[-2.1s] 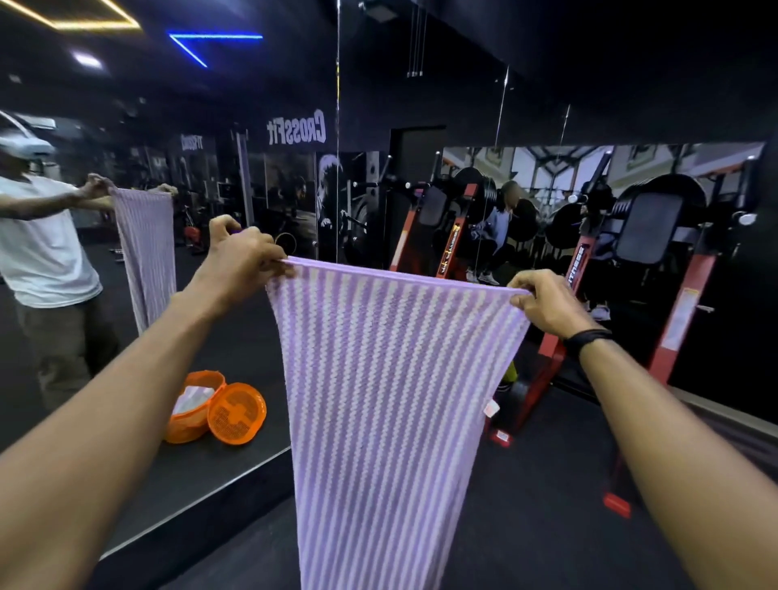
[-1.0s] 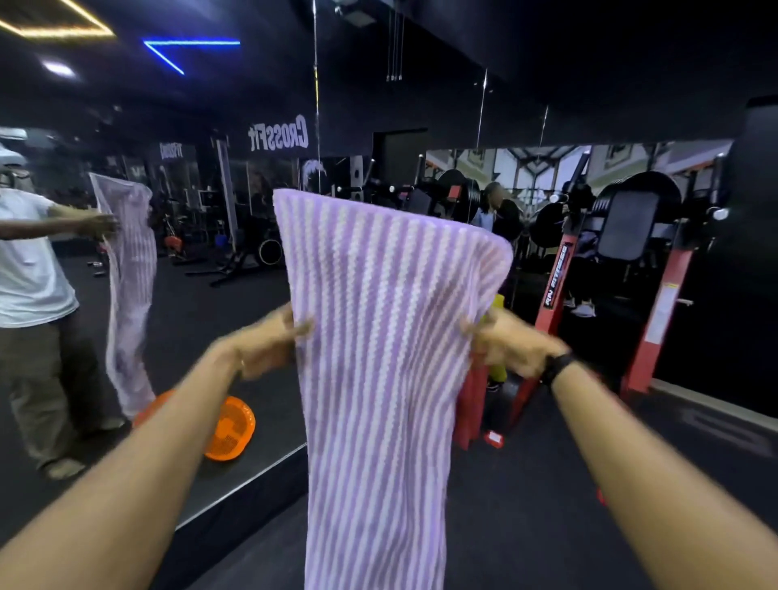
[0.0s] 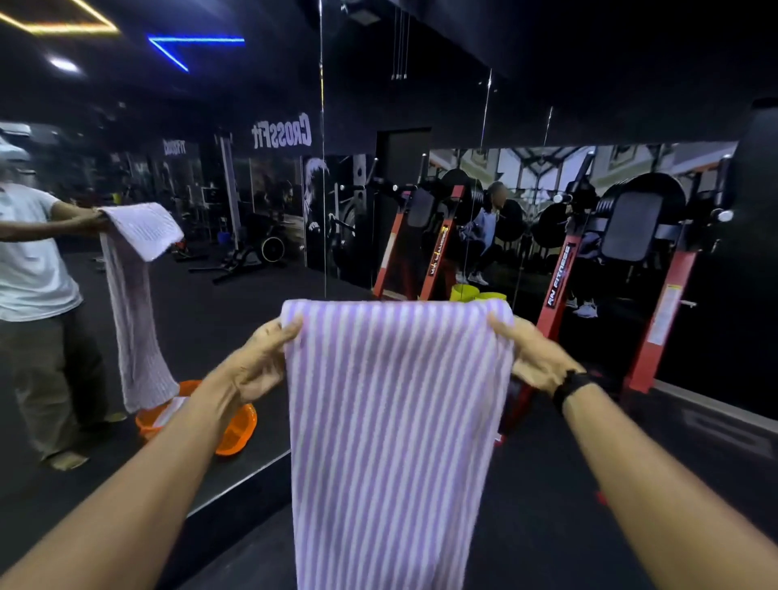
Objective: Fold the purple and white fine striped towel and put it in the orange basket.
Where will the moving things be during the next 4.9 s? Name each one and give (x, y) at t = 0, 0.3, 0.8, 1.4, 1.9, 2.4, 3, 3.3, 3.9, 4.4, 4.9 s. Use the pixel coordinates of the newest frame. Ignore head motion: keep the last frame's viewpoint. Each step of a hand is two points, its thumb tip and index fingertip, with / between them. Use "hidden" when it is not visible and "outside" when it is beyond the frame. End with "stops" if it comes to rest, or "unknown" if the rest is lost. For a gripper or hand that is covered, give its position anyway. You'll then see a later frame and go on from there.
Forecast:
purple and white fine striped towel: (389, 432) (374, 444) (389, 490) (366, 454) (370, 442) (371, 445) (376, 484) (380, 472) (386, 450) (380, 473) (373, 481)
left hand: (327, 351)/(338, 354) (313, 370)/(330, 369) (322, 392)/(339, 385) (315, 313)/(328, 329) (296, 277)/(270, 313) (312, 315)/(317, 305) (298, 324)/(296, 318) (308, 329)/(284, 302) (321, 330)/(304, 310) (311, 329)/(288, 323) (312, 347)/(286, 348)
right hand: (479, 341)/(459, 338) (478, 343)/(461, 348) (463, 386)/(441, 380) (437, 328)/(425, 329) (440, 301)/(436, 303) (438, 330)/(437, 333) (457, 325)/(454, 327) (450, 333)/(451, 325) (457, 347)/(487, 325) (466, 342)/(471, 342) (443, 357)/(471, 356)

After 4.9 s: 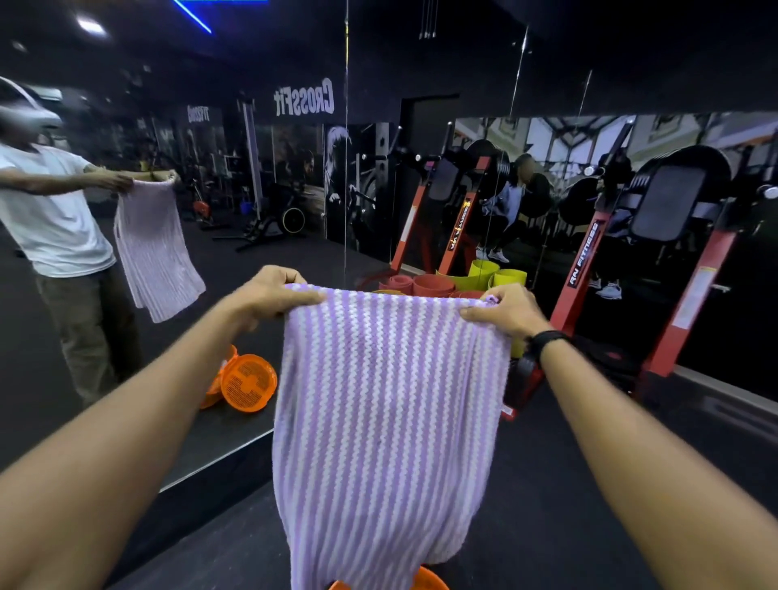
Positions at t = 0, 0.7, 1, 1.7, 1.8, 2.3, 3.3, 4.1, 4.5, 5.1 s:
purple and white fine striped towel: (387, 426) (389, 441) (377, 398) (384, 398) (390, 410) (402, 329) (380, 403) (424, 364) (394, 374) (394, 333)
left hand: (333, 300)/(310, 300) (408, 325)/(389, 299) (389, 297)/(395, 271) (374, 294)/(371, 284) (378, 315)/(374, 304) (389, 330)/(391, 317) (380, 352)/(359, 310) (390, 317)/(391, 306) (361, 291)/(366, 293) (372, 313)/(374, 333)
right hand: (458, 318)/(486, 317) (428, 259)/(392, 306) (425, 313)/(433, 274) (413, 328)/(408, 305) (421, 354)/(415, 331) (430, 327)/(425, 320) (416, 355)/(424, 338) (430, 311)/(432, 285) (448, 298)/(451, 308) (478, 299)/(419, 317)

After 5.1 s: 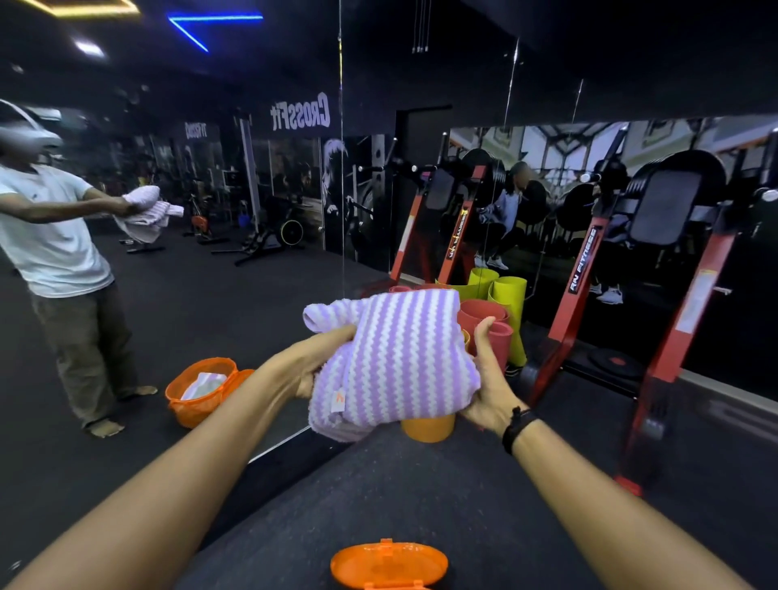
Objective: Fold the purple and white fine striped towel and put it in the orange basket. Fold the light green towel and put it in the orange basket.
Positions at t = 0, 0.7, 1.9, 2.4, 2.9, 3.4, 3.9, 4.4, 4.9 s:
purple and white fine striped towel: (395, 359) (416, 396) outside outside outside outside (425, 573) hidden hidden
left hand: (371, 333)/(374, 353) (366, 353)/(373, 355) (326, 554)/(330, 551) outside outside outside (409, 524)/(395, 493) (375, 353)/(354, 336) (296, 323)/(264, 296)
right hand: (481, 317)/(421, 335) (434, 344)/(423, 353) (438, 566)/(459, 552) outside unknown

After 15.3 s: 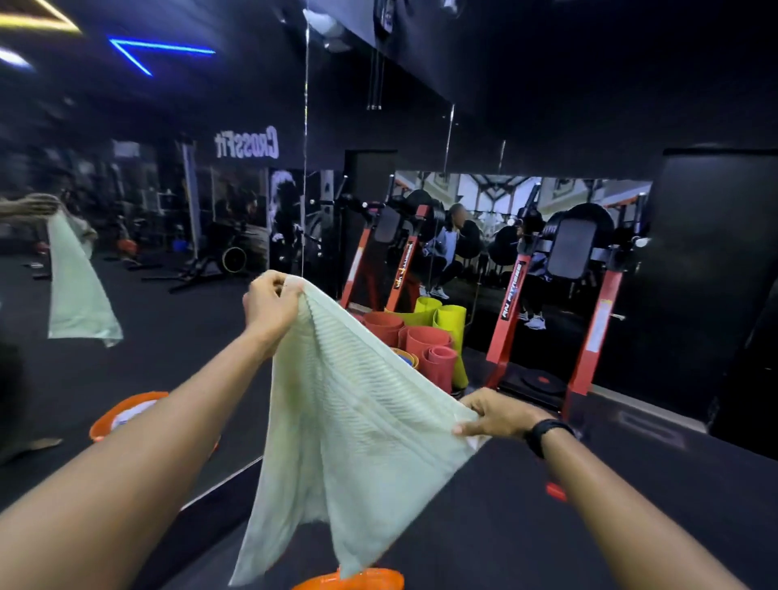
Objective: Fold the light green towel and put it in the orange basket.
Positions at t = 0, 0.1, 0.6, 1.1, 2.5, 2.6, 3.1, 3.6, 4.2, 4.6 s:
light green towel: (353, 426) (355, 418) (379, 441) (371, 395) (401, 312) (407, 321) (397, 377) (382, 355) (380, 356) (374, 308)
left hand: (300, 281)/(301, 289) (296, 284)/(297, 292) (353, 336)/(349, 340) (384, 338)/(375, 329) (386, 282)/(380, 279) (389, 314)/(387, 314) (374, 312)/(372, 314) (362, 309)/(344, 293) (356, 309)/(345, 312) (368, 289)/(355, 294)
right hand: (446, 435)/(462, 438) (455, 414)/(473, 418) (409, 366)/(413, 351) (373, 334)/(375, 331) (430, 277)/(419, 276) (427, 315)/(415, 315) (419, 304)/(414, 309) (415, 316)/(413, 294) (413, 311)/(421, 313) (411, 297)/(411, 299)

